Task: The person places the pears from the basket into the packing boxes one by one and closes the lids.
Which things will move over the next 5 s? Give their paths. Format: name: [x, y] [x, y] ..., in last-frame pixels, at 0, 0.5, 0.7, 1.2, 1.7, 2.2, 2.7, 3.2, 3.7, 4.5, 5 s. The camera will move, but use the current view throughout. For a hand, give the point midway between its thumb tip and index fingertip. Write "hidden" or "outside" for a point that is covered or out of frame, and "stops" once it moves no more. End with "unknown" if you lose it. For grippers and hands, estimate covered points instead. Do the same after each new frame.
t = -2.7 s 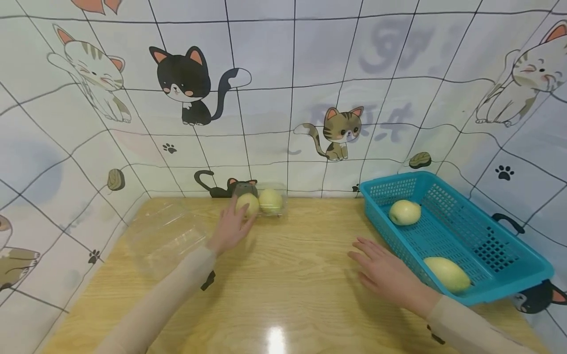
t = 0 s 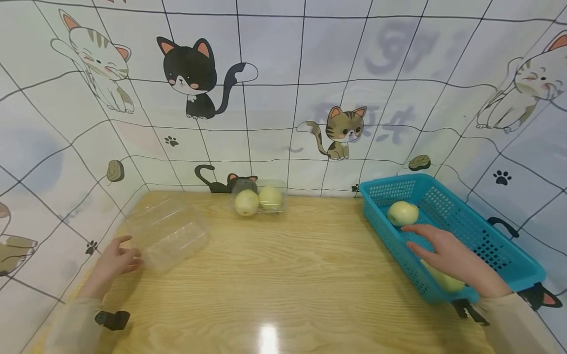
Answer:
clear plastic clamshell box: [168, 233] [174, 235] [179, 237] [195, 245] [205, 249] [207, 254] [207, 260] [205, 266] [211, 270] [227, 275] [237, 275]
left hand: [135, 243] [142, 244] [149, 246] [164, 249] [175, 252] [176, 258] [173, 263] [173, 269] [178, 274] [194, 277] [205, 276]
right hand: [407, 237] [408, 239] [409, 240] [410, 242] [414, 235] [415, 227] [413, 220] [416, 217] [417, 213] stops

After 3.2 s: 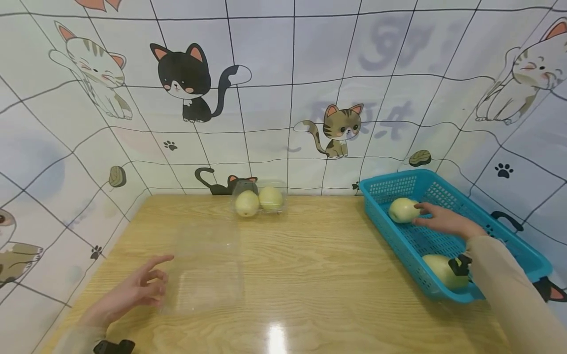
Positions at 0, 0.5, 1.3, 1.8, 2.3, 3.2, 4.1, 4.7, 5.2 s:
clear plastic clamshell box: [206, 267] [212, 271] [227, 276] [237, 276] [249, 275] [258, 276] [269, 277] [279, 274] [282, 273]
pale yellow pear: [404, 210] [404, 210] [404, 210] [403, 210] [402, 210] [402, 211] [407, 204] [413, 202] [410, 205]
left hand: [174, 271] [179, 276] [194, 279] [206, 277] [216, 277] [227, 278] [237, 275] [249, 272] [252, 271]
right hand: [417, 214] [417, 210] [419, 207] [415, 207] [408, 206] [404, 206] [408, 200] [415, 195] [411, 200]

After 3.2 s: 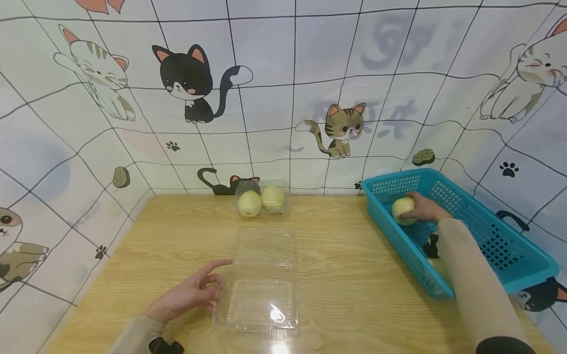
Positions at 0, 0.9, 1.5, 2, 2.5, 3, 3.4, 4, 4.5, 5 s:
clear plastic clamshell box: [260, 276] [272, 277] [281, 274] [285, 273] [288, 272] [293, 270] [296, 268] [301, 266] [306, 266] [308, 265]
pale yellow pear: [405, 210] [410, 204] [416, 201] [412, 204] [400, 211] [392, 222] [386, 231] [374, 252] [367, 262] [355, 268]
left hand: [229, 278] [240, 275] [251, 272] [254, 271] [257, 268] [263, 267] [267, 267] [272, 265] [276, 264] [279, 264]
right hand: [408, 206] [411, 199] [418, 195] [414, 199] [402, 207] [393, 218] [386, 226] [374, 248] [368, 257] [356, 262]

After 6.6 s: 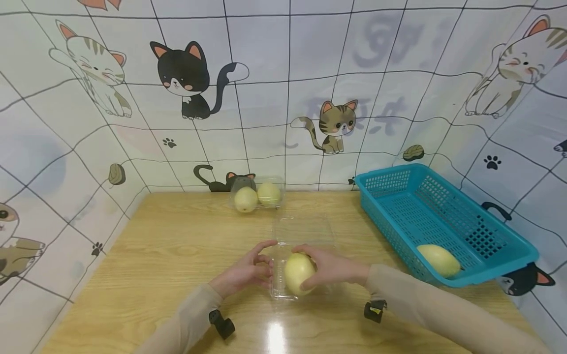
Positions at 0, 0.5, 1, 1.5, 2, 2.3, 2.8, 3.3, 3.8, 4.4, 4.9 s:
right hand: [300, 269] [293, 273] [293, 272] [295, 272] [304, 269] [312, 268] [324, 266] [332, 265] [344, 259] [362, 253] [379, 245]

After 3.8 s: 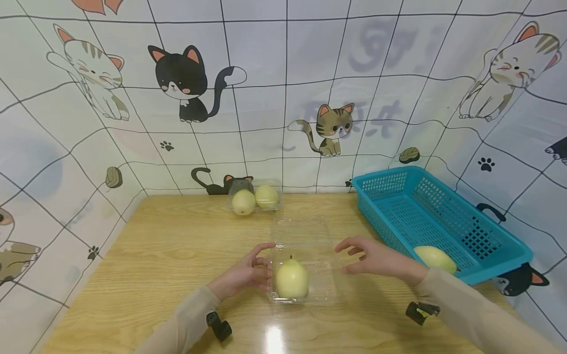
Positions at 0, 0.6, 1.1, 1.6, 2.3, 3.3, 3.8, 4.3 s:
right hand: [341, 261] [360, 254] [376, 247] [389, 245] [406, 240] [437, 254] [443, 261] [431, 248]

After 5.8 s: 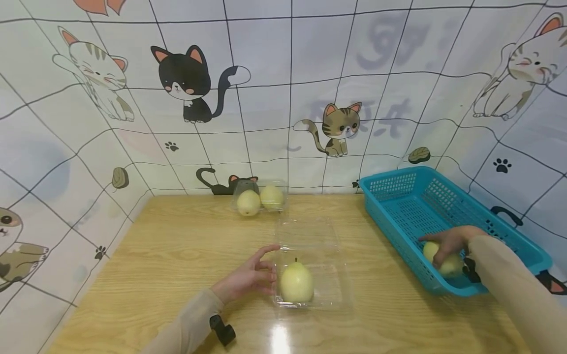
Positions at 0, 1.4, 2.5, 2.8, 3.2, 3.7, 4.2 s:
pale yellow pear: [442, 259] [425, 212] [414, 210] [408, 212] [399, 216] [386, 222] [377, 230]
right hand: [431, 250] [421, 206] [411, 203] [405, 204] [395, 208] [382, 215] [373, 222]

